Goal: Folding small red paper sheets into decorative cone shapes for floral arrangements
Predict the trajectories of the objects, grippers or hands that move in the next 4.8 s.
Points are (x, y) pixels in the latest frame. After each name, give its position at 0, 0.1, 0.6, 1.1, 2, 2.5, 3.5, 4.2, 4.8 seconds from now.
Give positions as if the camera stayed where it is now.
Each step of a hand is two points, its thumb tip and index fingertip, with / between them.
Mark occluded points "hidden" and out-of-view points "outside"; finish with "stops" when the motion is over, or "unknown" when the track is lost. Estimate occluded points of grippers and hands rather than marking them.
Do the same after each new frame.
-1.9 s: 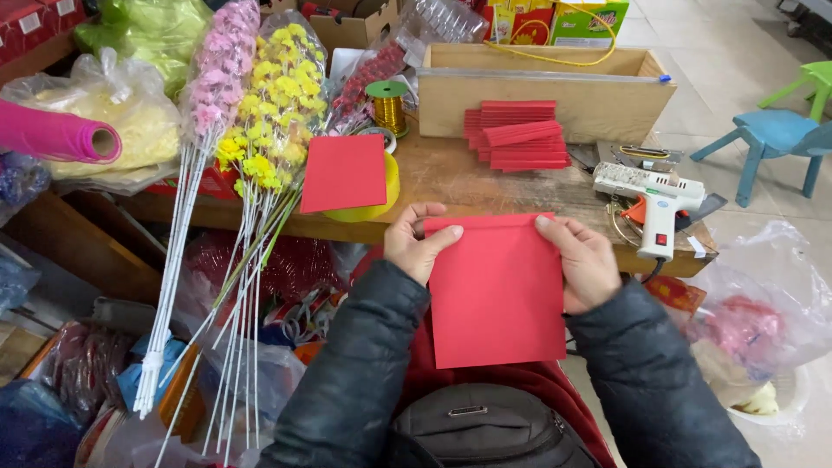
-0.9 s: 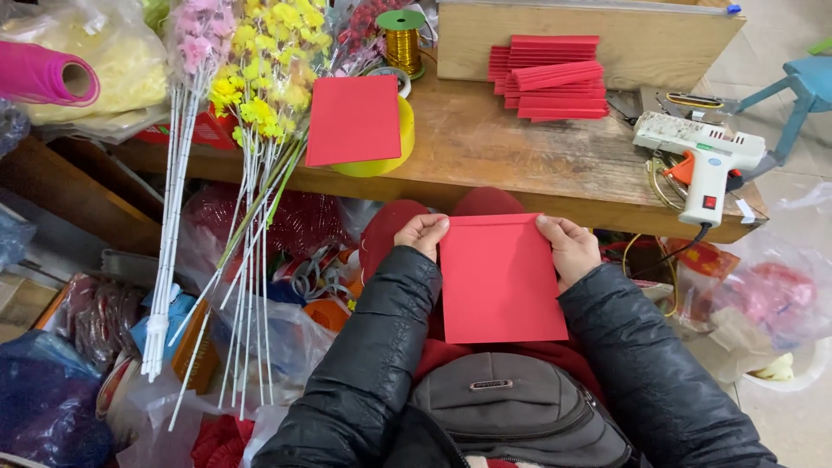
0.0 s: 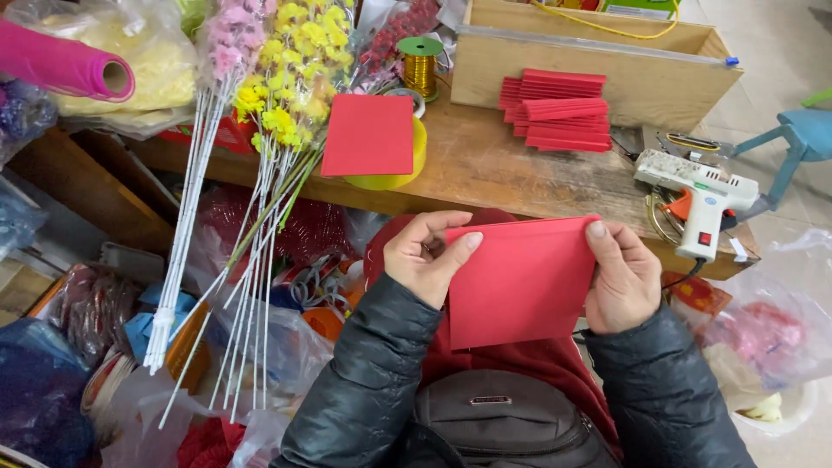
red paper sheet with pleated edge: (519, 281) (519, 281) (544, 281) (510, 201) (533, 163) (507, 218) (498, 230) (527, 253) (531, 250)
left hand: (474, 237)/(461, 215) (473, 237)/(461, 216) (516, 265)/(512, 256) (443, 216)/(434, 207) (568, 273)/(545, 245) (569, 286)/(563, 267) (555, 283)/(543, 250) (555, 295)/(556, 274) (555, 292)/(556, 272)
right hand: (596, 226)/(590, 230) (596, 225)/(589, 228) (577, 241)/(575, 239) (588, 263)/(613, 238) (580, 279)/(616, 273) (578, 291)/(585, 263) (582, 284)/(590, 270) (578, 296)/(585, 280) (575, 291)/(582, 278)

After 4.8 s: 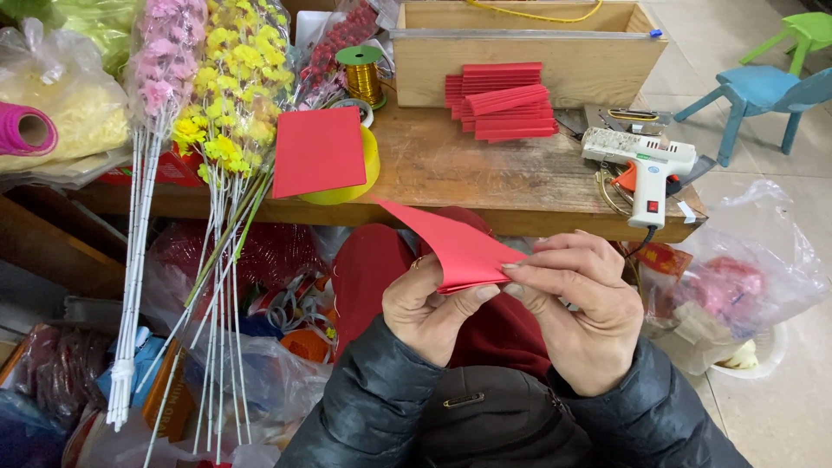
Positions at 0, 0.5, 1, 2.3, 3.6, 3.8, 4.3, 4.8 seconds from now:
red paper sheet with pleated edge: (463, 251) (470, 256) (475, 253) (449, 254) (501, 313) (495, 299) (501, 304) (499, 280)
left hand: (490, 289)/(488, 269) (495, 290)/(489, 275) (482, 288)/(480, 274) (490, 286)/(485, 279) (459, 246)/(443, 210) (434, 241)/(424, 217) (449, 265)/(437, 235) (468, 259)/(465, 239)
right hand: (511, 284)/(513, 271) (507, 284)/(509, 272) (509, 288)/(514, 271) (505, 290)/(505, 272) (563, 236)/(568, 216) (566, 233)/(574, 215) (563, 234)/(583, 195) (536, 237)/(558, 189)

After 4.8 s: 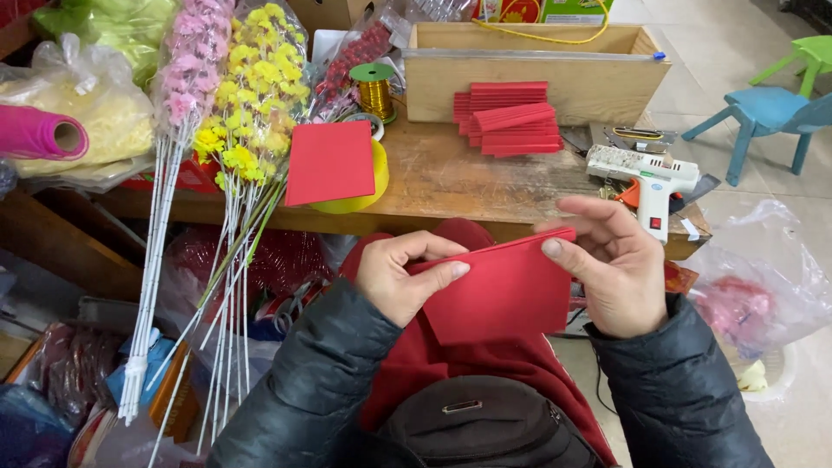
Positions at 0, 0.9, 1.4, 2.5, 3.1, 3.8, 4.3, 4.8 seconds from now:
red paper sheet with pleated edge: (498, 289) (521, 305) (519, 324) (505, 309) (458, 311) (448, 326) (462, 316) (468, 285)
left hand: (469, 268)/(466, 249) (501, 269)/(521, 234) (500, 283)/(510, 259) (500, 298)/(503, 286) (425, 267)/(418, 238) (438, 259)/(427, 245) (444, 241)/(443, 234) (439, 244)/(441, 223)
right hand: (535, 249)/(557, 203) (544, 272)/(557, 247) (543, 270)/(533, 256) (521, 291)/(510, 280) (560, 261)/(562, 253) (542, 283)/(529, 264) (527, 266)/(517, 265) (538, 271)/(529, 257)

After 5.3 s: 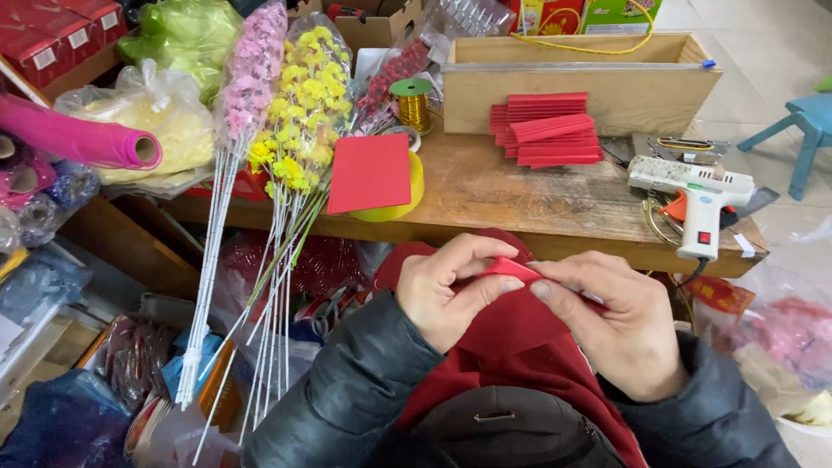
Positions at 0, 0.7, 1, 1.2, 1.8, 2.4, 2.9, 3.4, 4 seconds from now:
red paper sheet with pleated edge: (508, 302) (509, 288) (510, 279) (511, 285) (486, 235) (498, 221) (505, 196) (505, 190) (504, 201)
left hand: (514, 282)/(511, 255) (449, 261)/(419, 221) (440, 291)/(443, 274) (446, 300)/(443, 296) (519, 293)/(517, 271) (492, 290)/(493, 268) (470, 272)/(495, 259) (491, 291)/(493, 278) (480, 281)/(475, 256)
right hand: (537, 293)/(533, 274) (593, 272)/(592, 262) (604, 270)/(603, 261) (608, 270)/(604, 259) (591, 245)/(590, 238) (599, 270)/(603, 247) (594, 265)/(604, 259) (595, 264)/(605, 262) (583, 276)/(591, 263)

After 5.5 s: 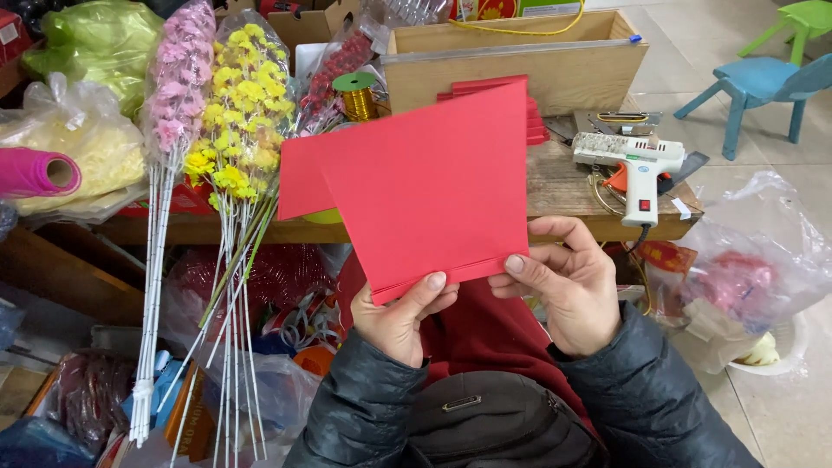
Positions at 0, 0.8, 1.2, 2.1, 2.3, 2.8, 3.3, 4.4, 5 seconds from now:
red paper sheet with pleated edge: (432, 189) (450, 192) (463, 207) (460, 202) (458, 216) (453, 220) (468, 217) (429, 230) (417, 258)
left hand: (445, 276)/(423, 258) (457, 278)/(430, 260) (434, 274)/(431, 279) (426, 268)/(415, 256) (459, 287)/(437, 261) (451, 290)/(438, 271) (438, 285)/(432, 284) (470, 293)/(457, 267) (474, 298)/(458, 273)
right hand: (511, 260)/(530, 231) (489, 267)/(502, 242) (522, 255)/(531, 229) (506, 275)/(525, 245) (512, 275)/(541, 237) (506, 277)/(526, 251) (521, 274)/(536, 245) (493, 293)/(500, 270) (491, 293)/(498, 277)

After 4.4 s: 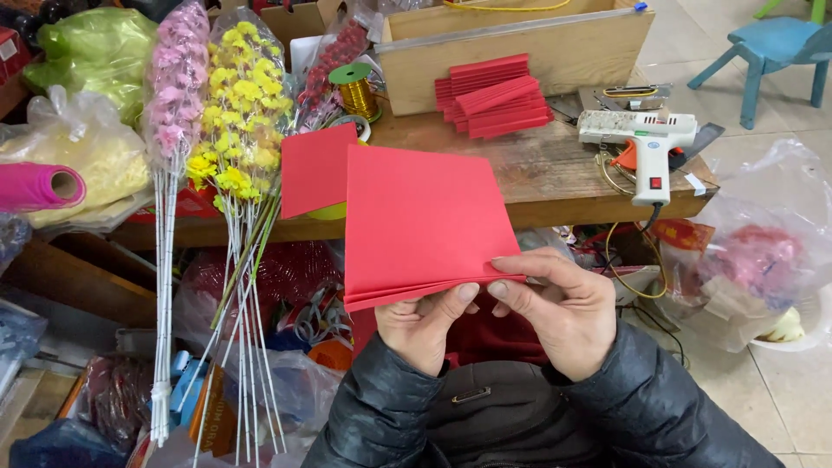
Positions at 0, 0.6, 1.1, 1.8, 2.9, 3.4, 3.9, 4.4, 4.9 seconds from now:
red paper sheet with pleated edge: (426, 225) (416, 254) (410, 257) (420, 259) (443, 264) (454, 266) (448, 266) (441, 267) (442, 270)
left hand: (472, 287)/(456, 261) (476, 292)/(458, 267) (483, 286)/(464, 262) (454, 278)/(444, 265) (475, 285)/(467, 279) (473, 280)/(468, 277) (478, 288)/(473, 284) (485, 285)/(490, 285) (518, 294)/(516, 292)
right hand: (494, 286)/(500, 262) (492, 287)/(499, 269) (491, 281)/(494, 267) (493, 279)/(496, 266) (483, 284)/(485, 265) (486, 284)/(486, 269) (487, 288)/(480, 261) (499, 283)/(490, 263) (512, 261)/(498, 254)

